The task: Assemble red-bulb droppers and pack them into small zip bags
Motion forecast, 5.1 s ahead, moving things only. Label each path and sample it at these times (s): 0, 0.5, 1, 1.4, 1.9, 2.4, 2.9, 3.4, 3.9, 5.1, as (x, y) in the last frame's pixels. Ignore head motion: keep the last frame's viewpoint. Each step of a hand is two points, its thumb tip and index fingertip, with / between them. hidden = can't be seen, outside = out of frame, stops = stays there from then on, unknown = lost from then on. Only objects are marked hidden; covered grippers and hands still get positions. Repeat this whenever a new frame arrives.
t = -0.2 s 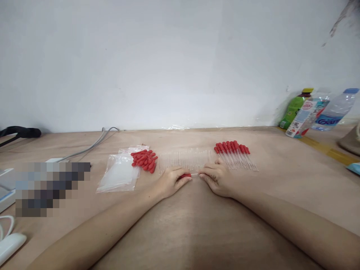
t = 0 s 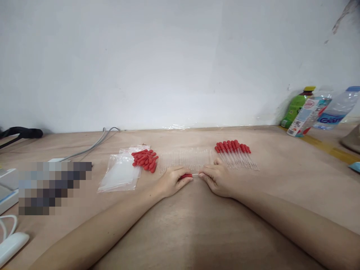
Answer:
red rubber bulb: (187, 175) (187, 174) (217, 148) (214, 150) stops
clear dropper tube: (199, 175) (198, 173) (222, 154) hidden hidden hidden hidden hidden hidden hidden
red rubber bulb: hidden hidden hidden hidden hidden hidden hidden (157, 157) hidden (184, 167)
clear dropper tube: hidden hidden hidden hidden hidden (207, 153) (209, 158) (208, 159) (209, 162) (197, 169)
left hand: (192, 178)/(194, 177) (191, 176)/(193, 176) (185, 173)/(188, 166) (186, 173)/(187, 170) (186, 173)/(188, 169) (171, 160)/(167, 157) (153, 162)/(150, 165) (151, 162)/(151, 165) (155, 159)/(155, 162) (189, 168)/(190, 168)
right hand: (202, 174)/(201, 178) (199, 173)/(201, 179) (220, 150)/(225, 160) (216, 152)/(221, 161) (212, 155)/(216, 161) (212, 156)/(215, 159) (214, 163)/(217, 165) (214, 163)/(217, 165) (214, 163)/(215, 165) (202, 172)/(196, 170)

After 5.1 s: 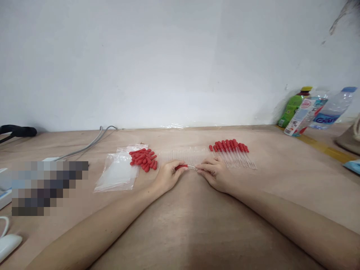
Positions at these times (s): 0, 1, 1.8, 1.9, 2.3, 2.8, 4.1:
red rubber bulb: (182, 167) (183, 170) (185, 174) (184, 174) (192, 165) (215, 147) hidden
clear dropper tube: (195, 168) (196, 170) (196, 174) (196, 174) (204, 165) hidden hidden
left hand: (187, 167)/(188, 167) (188, 173)/(189, 164) (189, 178)/(191, 167) (189, 178)/(191, 167) (186, 175)/(186, 161) (186, 176)/(190, 162) (152, 159)/(149, 161)
right hand: (200, 171)/(195, 169) (200, 170)/(197, 172) (198, 174)/(199, 179) (197, 174)/(198, 179) (205, 166)/(203, 167) (219, 151)/(221, 157) (211, 154)/(215, 161)

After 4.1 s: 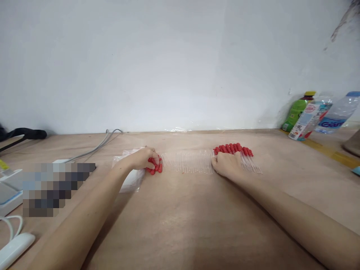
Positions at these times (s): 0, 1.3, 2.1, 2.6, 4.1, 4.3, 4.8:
red rubber bulb: (152, 160) (191, 168) (193, 176) (192, 177) (216, 152) hidden hidden
clear dropper tube: (213, 155) (202, 170) (204, 175) (203, 176) hidden hidden hidden
left hand: (157, 162)/(155, 163) (195, 172)/(194, 167) (195, 177)/(198, 177) (196, 179)/(196, 179) (187, 171)/(194, 165) (186, 171)/(194, 166) (168, 171)/(163, 165)
right hand: (215, 157)/(220, 164) (207, 175)/(203, 173) (208, 175)/(203, 177) (204, 175)/(203, 180) (217, 155)/(222, 162) (215, 157)/(220, 163) (214, 155)/(217, 159)

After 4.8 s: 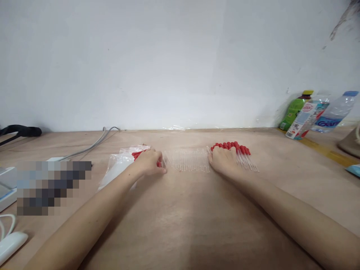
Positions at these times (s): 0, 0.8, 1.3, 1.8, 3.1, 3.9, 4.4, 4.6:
red rubber bulb: (160, 164) (184, 166) (189, 176) (188, 169) (189, 176) (202, 152) (212, 150) (209, 150)
clear dropper tube: (209, 153) (211, 163) (203, 170) (201, 172) (200, 176) (212, 159) hidden hidden
left hand: (165, 169)/(160, 163) (178, 168)/(179, 167) (192, 176)/(189, 177) (189, 170)/(189, 170) (193, 179)/(194, 179) (189, 173)/(189, 160) (188, 174)/(188, 164) (189, 174)/(188, 164)
right hand: (212, 153)/(214, 158) (211, 166)/(209, 162) (208, 173)/(205, 171) (206, 175)/(203, 174) (201, 175)/(199, 178) (212, 159)/(215, 166) (216, 153)/(222, 161) (213, 153)/(217, 161)

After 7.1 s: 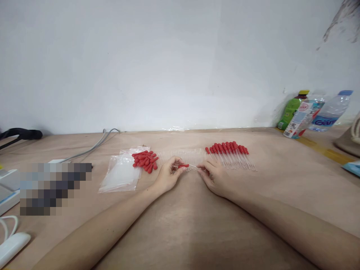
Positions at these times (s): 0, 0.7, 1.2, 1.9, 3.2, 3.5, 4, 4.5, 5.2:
red rubber bulb: (183, 166) (187, 174) (185, 170) (188, 173) (211, 144) (210, 149) hidden hidden hidden
clear dropper tube: hidden hidden hidden hidden hidden hidden (205, 157) (206, 159) (204, 164)
left hand: (186, 168)/(184, 165) (190, 175)/(192, 176) (189, 171)/(189, 172) (191, 175)/(193, 176) (185, 173)/(186, 164) (185, 173)/(188, 163) (185, 174)/(189, 165) (159, 155)/(157, 155) (161, 151)/(160, 152)
right hand: (201, 170)/(198, 171) (202, 173)/(195, 174) (200, 173)/(195, 174) (202, 171)/(199, 174) (215, 150)/(218, 158) (212, 152)/(217, 158) (208, 158)/(210, 162) (208, 160)/(213, 163) (207, 166)/(207, 167)

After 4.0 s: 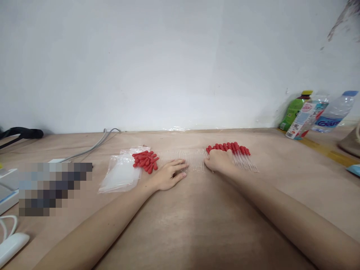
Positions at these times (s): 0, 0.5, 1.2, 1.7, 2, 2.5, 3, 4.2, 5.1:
red rubber bulb: hidden hidden (159, 151) (186, 168) (186, 168) (186, 171) (187, 174) (199, 153) (206, 150)
clear dropper tube: (206, 157) (207, 159) (205, 165) (198, 168) (199, 169) (198, 172) (199, 174) (209, 161) hidden
left hand: (186, 175)/(190, 165) (159, 155)/(157, 156) (161, 151)/(160, 152) (188, 171)/(189, 164) (188, 169)/(190, 169) (188, 172)/(189, 173) (192, 175)/(192, 176) (184, 173)/(184, 160) (185, 174)/(187, 163)
right hand: (209, 158)/(211, 163) (209, 161)/(214, 164) (208, 167)/(208, 168) (205, 172)/(201, 171) (204, 173)/(200, 172) (202, 174)/(199, 175) (204, 174)/(200, 176) (210, 161)/(209, 167) (206, 154)/(208, 156)

